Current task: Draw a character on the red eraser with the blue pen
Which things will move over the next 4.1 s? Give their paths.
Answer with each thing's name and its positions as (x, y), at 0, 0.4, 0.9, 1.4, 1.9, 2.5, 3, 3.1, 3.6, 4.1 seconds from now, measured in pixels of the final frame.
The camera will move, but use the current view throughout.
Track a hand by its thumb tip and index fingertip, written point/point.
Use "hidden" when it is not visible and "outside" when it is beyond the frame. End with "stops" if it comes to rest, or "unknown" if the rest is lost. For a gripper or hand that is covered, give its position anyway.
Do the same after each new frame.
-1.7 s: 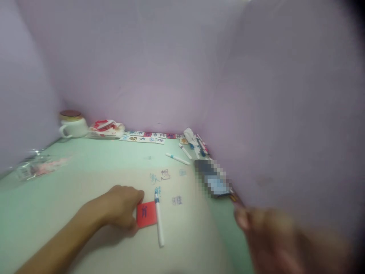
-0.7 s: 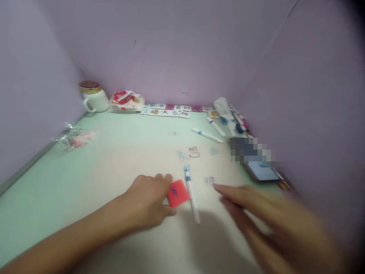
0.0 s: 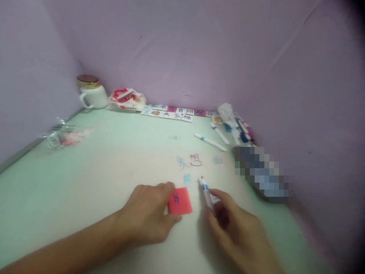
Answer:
white pen with dark blue collar: (211, 209) (226, 213) (242, 235) (248, 217) (222, 203) (227, 215) (229, 214) (229, 216) (236, 231) (226, 228)
left hand: (177, 216)/(172, 200) (175, 218)/(171, 196) (174, 214)/(175, 196) (178, 215)/(176, 192) (177, 215)/(176, 193) (178, 213)/(175, 193) (176, 215)/(174, 196) (177, 215)/(174, 196) (175, 217)/(169, 206) (175, 218)/(170, 205)
right hand: (210, 211)/(207, 195) (231, 210)/(218, 203) (223, 223)/(225, 221) (211, 203)/(211, 204) (204, 193)/(199, 196) (201, 202)/(203, 209) (204, 200)/(206, 205) (204, 201)/(204, 206) (210, 208)/(211, 222) (200, 208)/(201, 213)

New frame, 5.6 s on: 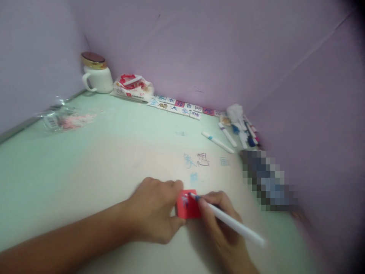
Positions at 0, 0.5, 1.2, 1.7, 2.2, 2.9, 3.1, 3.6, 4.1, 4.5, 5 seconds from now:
white pen with dark blue collar: (225, 218) (225, 218) (225, 219) (230, 218) (227, 220) (233, 226) (231, 226) (230, 226) (233, 223) (238, 225) (234, 224)
right hand: (202, 201)/(201, 208) (201, 201)/(201, 208) (201, 203)/(201, 211) (206, 201)/(208, 214) (203, 203)/(204, 213) (208, 206)/(208, 218) (206, 205)/(205, 217) (204, 207)/(206, 222) (207, 205)/(210, 220) (210, 204)/(212, 218) (208, 204)/(209, 216)

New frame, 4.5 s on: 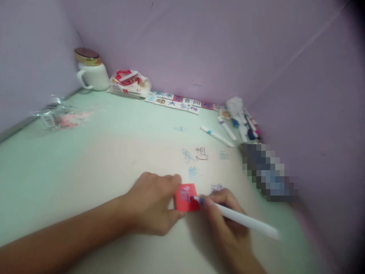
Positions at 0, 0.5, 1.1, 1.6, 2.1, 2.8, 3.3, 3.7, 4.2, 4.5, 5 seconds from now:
white pen with dark blue collar: (234, 216) (231, 216) (240, 215) (243, 197) (228, 222) (223, 224) (229, 222) (230, 221) (232, 218) stops
left hand: (181, 209)/(175, 196) (181, 209)/(175, 197) (182, 209)/(175, 196) (181, 205)/(179, 188) stops
right hand: (207, 196)/(210, 211) (205, 196)/(207, 209) (213, 195)/(214, 207) (222, 183)/(223, 194) (203, 205)/(204, 217) (196, 204)/(198, 216) (201, 206)/(203, 215) (203, 202)/(206, 215) (204, 200)/(206, 213) (207, 199)/(209, 213) (207, 198)/(211, 212)

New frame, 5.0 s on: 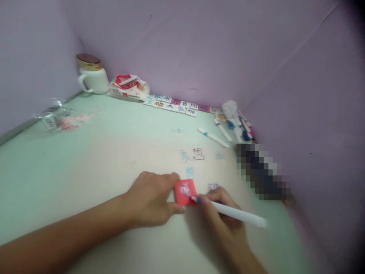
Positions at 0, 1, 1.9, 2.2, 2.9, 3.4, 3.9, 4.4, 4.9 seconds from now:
red square eraser: (185, 192) (186, 192) (185, 192) (186, 192) (186, 192) (185, 192) (184, 192) (186, 192) (186, 185)
white pen with dark blue collar: (227, 211) (237, 200) (240, 218) (222, 199) (221, 197) (213, 199) (212, 198) (234, 189) (251, 182)
left hand: (183, 206)/(177, 188) (182, 207)/(175, 188) (181, 206)/(175, 188) (180, 206)/(174, 192) (181, 205)/(175, 190) (181, 206)/(175, 191) (179, 206)/(173, 191) (181, 206)/(175, 187) (179, 195)/(179, 176)
right hand: (203, 195)/(207, 209) (210, 185)/(213, 195) (210, 197)/(213, 210) (200, 184)/(203, 196) (199, 183)/(202, 193) (191, 185)/(193, 192) (189, 185)/(192, 194) (212, 176)/(214, 188) (235, 167)/(231, 177)

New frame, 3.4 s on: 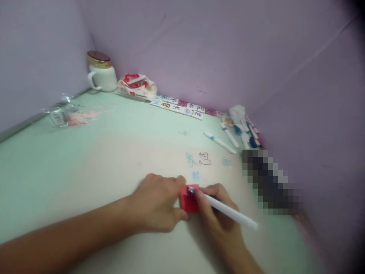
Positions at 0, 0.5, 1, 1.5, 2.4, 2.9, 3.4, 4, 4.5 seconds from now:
red square eraser: (191, 198) (190, 198) (192, 197) (193, 190) stops
white pen with dark blue collar: (222, 208) (221, 207) (244, 198) (263, 193) (231, 195) stops
left hand: (187, 212)/(180, 195) (186, 212)/(179, 195) (187, 212)/(181, 192) (186, 201)/(185, 180) (186, 203)/(183, 187) stops
right hand: (199, 191)/(200, 198) (197, 191)/(200, 200) (221, 183)/(222, 195) (247, 176)/(241, 185) (210, 181)/(210, 191) (205, 182)/(205, 191) (206, 183)/(206, 194) (206, 184)/(210, 198) (209, 183)/(212, 196)

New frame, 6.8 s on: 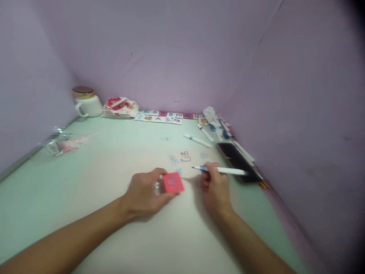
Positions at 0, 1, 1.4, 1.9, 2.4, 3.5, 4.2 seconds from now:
red square eraser: (173, 183) (179, 197) (179, 197) (179, 197) (177, 195) stops
white pen with dark blue collar: (218, 170) (224, 169) (228, 171) (237, 179) (240, 180) (225, 191) (189, 188)
left hand: (171, 191)/(167, 176) (180, 211)/(177, 186) (159, 183)/(165, 181) (175, 211)/(173, 191) (173, 207)/(172, 191) (174, 208)/(172, 191) (174, 207)/(173, 188)
right hand: (206, 162)/(209, 172) (212, 161)/(214, 168) (215, 162)/(218, 170) (221, 169)/(223, 178) (218, 167)/(221, 164) (203, 179)/(205, 170) (206, 191)/(183, 176)

